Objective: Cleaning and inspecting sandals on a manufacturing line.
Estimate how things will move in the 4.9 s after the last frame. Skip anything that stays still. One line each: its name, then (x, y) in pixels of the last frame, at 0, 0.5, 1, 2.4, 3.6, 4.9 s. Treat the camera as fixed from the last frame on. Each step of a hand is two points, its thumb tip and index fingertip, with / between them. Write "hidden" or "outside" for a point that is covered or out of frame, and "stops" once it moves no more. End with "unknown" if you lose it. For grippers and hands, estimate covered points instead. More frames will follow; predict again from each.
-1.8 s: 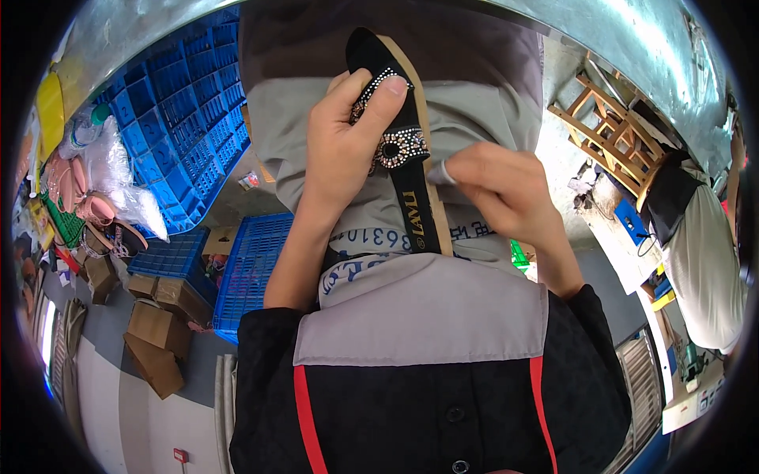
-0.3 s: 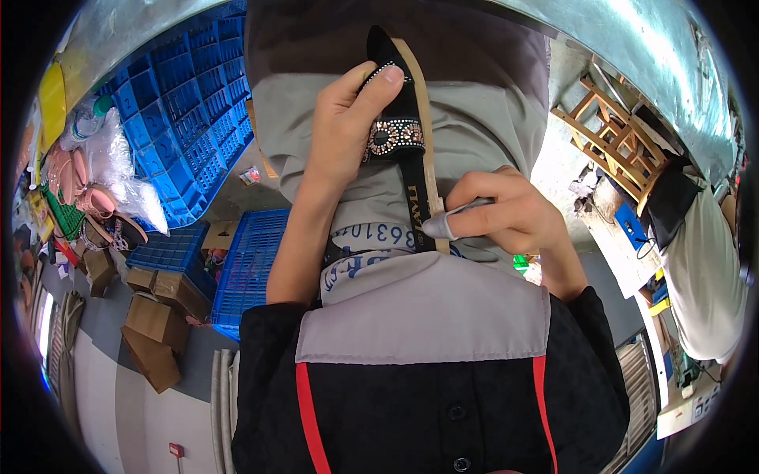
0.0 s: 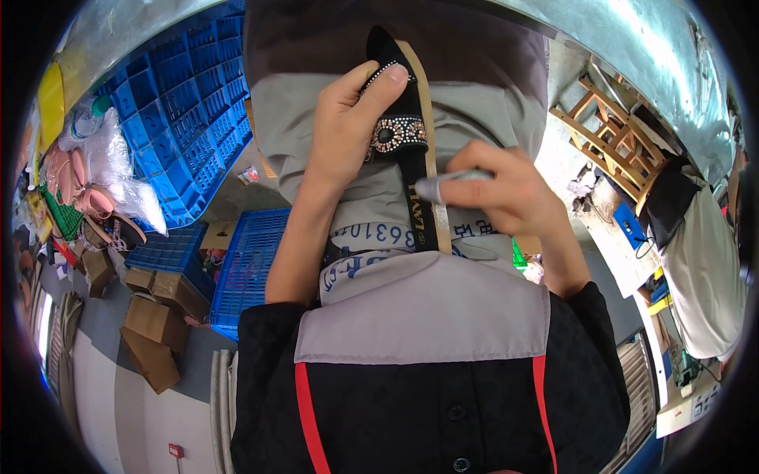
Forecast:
black rhinestone sandal: (407, 140) (411, 139) (415, 137) (420, 138) (397, 116) (399, 110)
small gray-white cloth: (431, 190) (433, 169) (438, 153) (451, 224) (474, 147) (397, 258)
left hand: (400, 68)/(407, 91) (406, 65)/(408, 95) (414, 67)/(405, 102) (429, 77)/(405, 103) (370, 42)/(363, 76) (397, 44)/(384, 76)
right hand: (473, 196)/(439, 198) (481, 184)/(443, 182) (480, 182)/(446, 182) (481, 226)/(452, 214) (452, 160)/(461, 157) (381, 293)/(390, 274)

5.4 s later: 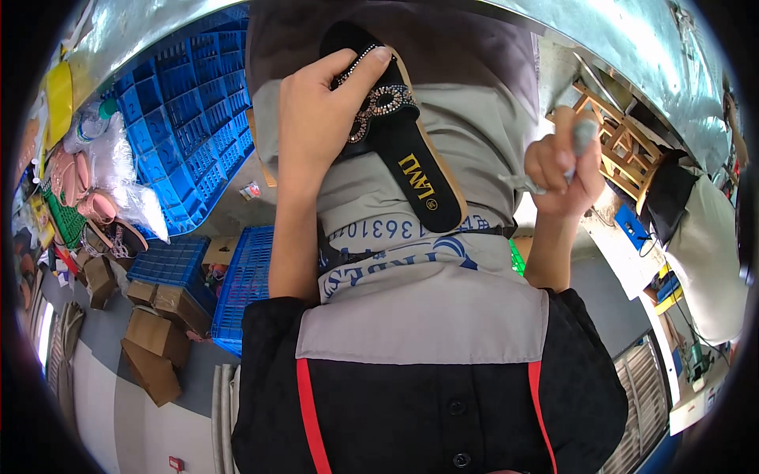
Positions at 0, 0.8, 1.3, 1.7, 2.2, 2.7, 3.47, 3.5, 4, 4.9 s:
black rhinestone sandal: (389, 124) (375, 123) (379, 164) (436, 297) (471, 293) (465, 213) hidden hidden hidden hidden
small gray-white cloth: (579, 140) (466, 118) (473, 150) (475, 147) outside (454, 49) (469, 76) (472, 76) (479, 67) (515, 20)
left hand: (384, 52)/(355, 89) (319, 115)/(290, 76) (311, 92)/(306, 36) (378, 190)/(372, 65) (466, 207)/(481, 115) (484, 75)/(439, 41) unknown
right hand: (602, 149)/(587, 143) (452, 128)/(454, 115) (466, 157)/(466, 145) (503, 184)/(504, 166) (547, 107)/(544, 53) (466, 67)/(450, 44) (465, 58)/(464, 30) (467, 57)/(466, 31) (506, 112)/(496, 90) (595, 23)/outside

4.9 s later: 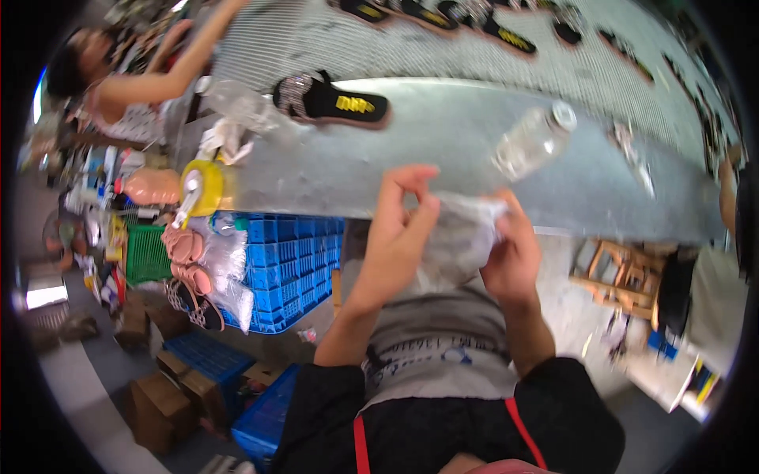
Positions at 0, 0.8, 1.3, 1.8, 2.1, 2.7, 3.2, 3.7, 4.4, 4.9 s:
small gray-white cloth: (457, 237) (411, 205) (371, 217) (383, 256) (399, 242) (475, 219) (538, 235) (514, 149) (530, 178) (505, 174)
clear plastic bottle with white cap: (534, 141) (534, 141) (534, 141) (534, 141) (534, 141) (534, 141) (534, 141) (495, 141) (520, 179) (495, 181)
left hand: (440, 205)/(441, 183) (397, 189)/(402, 186) (345, 236)/(352, 214) (377, 246)/(382, 245) (381, 220)/(380, 195) (446, 243)/(449, 227) (461, 232)/(472, 224) (490, 197)/(468, 122) (495, 218)/(491, 160) (491, 224)/(471, 162)
right hand: (501, 219)/(485, 205) (431, 219)/(425, 203) (387, 221)/(385, 221) (386, 266)/(390, 257) (409, 263)/(406, 250) (481, 229)/(463, 206) (553, 211)/(539, 217) (513, 153)/(506, 152) (525, 199)/(534, 194) (487, 193)/(502, 181)

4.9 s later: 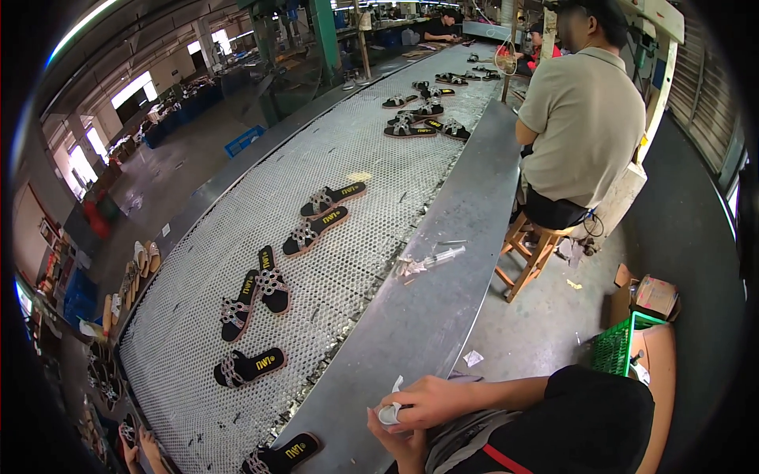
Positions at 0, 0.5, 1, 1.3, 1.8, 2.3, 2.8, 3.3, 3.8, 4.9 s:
small gray-white cloth: (390, 411) (436, 353) (422, 325) (412, 305) (414, 292) (442, 356) (429, 430) (428, 443) (444, 455) hidden
clear plastic bottle with white cap: (391, 419) (419, 331) (417, 329) (405, 327) (393, 335) (387, 353) stops
black rhinestone sandal: (282, 455) (282, 455) (282, 455) (282, 455) (282, 455) (279, 449) (403, 461) (422, 453) (425, 463) (428, 471)
left hand: (423, 416)/(371, 412) (379, 439)/(363, 429) (383, 426)/(377, 423) (390, 424)/(386, 420) (386, 432)/(381, 428) (272, 462)/(246, 457) outside/(342, 457) outside/(385, 456) (408, 470)/(400, 473) outside/(374, 463)
right hand: (397, 430)/(394, 416) (429, 312)/(418, 316) (420, 297)/(407, 304) (399, 324)/(409, 308) (395, 308)/(404, 291) (442, 359)/(439, 343) (437, 439)/(425, 424) (433, 459)/(422, 449) outside/(436, 463) (455, 472)/(453, 467)

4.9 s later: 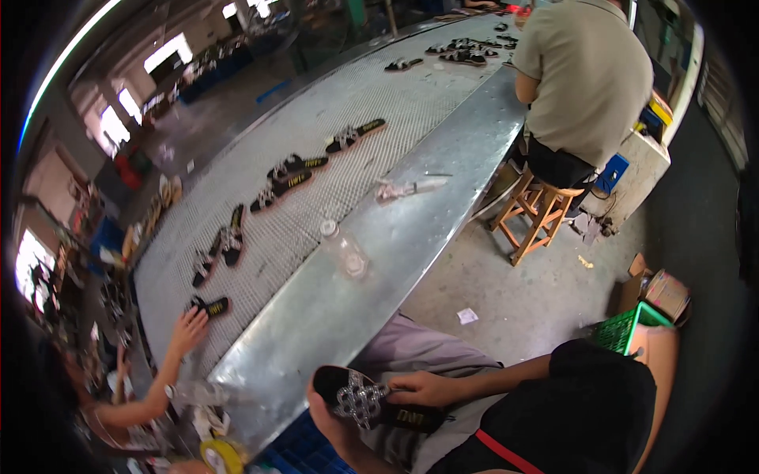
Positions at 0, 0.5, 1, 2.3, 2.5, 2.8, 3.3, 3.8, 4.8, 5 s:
small gray-white cloth: hidden (420, 365) (361, 358) (366, 386) (375, 396) (389, 401) (429, 415) (380, 431) (355, 421) (370, 421)
black rhinestone sandal: (375, 402) (376, 400) (375, 401) (346, 408) (346, 431) (373, 441) (373, 445) (347, 447) (339, 435) (340, 434)
left hand: (315, 390)/(316, 370) (299, 385)/(335, 362) (311, 377)/(327, 358) (346, 402)/(307, 372) (336, 430)/(301, 412) (348, 441)/(327, 430) (348, 447)/(331, 442) (343, 450)/(308, 439) (362, 437)/(307, 417) (364, 436)/(310, 416)
right hand: (388, 403)/(393, 400) (418, 374)/(414, 377) (367, 361)/(354, 361) (370, 398)/(362, 396) (379, 403)/(371, 402) (400, 406)/(390, 408) (440, 413)/(427, 419) (397, 433)/(384, 435) (389, 421)/(366, 423) (392, 421)/(371, 423)

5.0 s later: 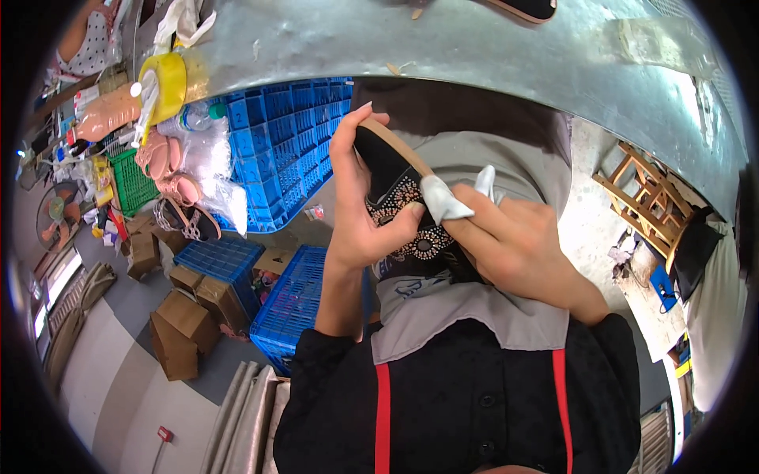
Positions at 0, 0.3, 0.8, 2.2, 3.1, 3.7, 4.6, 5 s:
small gray-white cloth: (444, 199) (446, 196) (456, 195) (532, 164) (543, 123) hidden (703, 67) hidden
black rhinestone sandal: (410, 207) (429, 201) (446, 206) (467, 209) hidden hidden hidden hidden
left hand: (414, 213)/(363, 107) (416, 207)/(372, 102) (427, 207)/(388, 96) (433, 178)/(413, 81) outside outside outside outside
right hand: (467, 230)/(448, 208) (467, 226)/(452, 207) (475, 231)/(460, 210) (535, 193)/(526, 185) (545, 136)/(535, 120) unknown

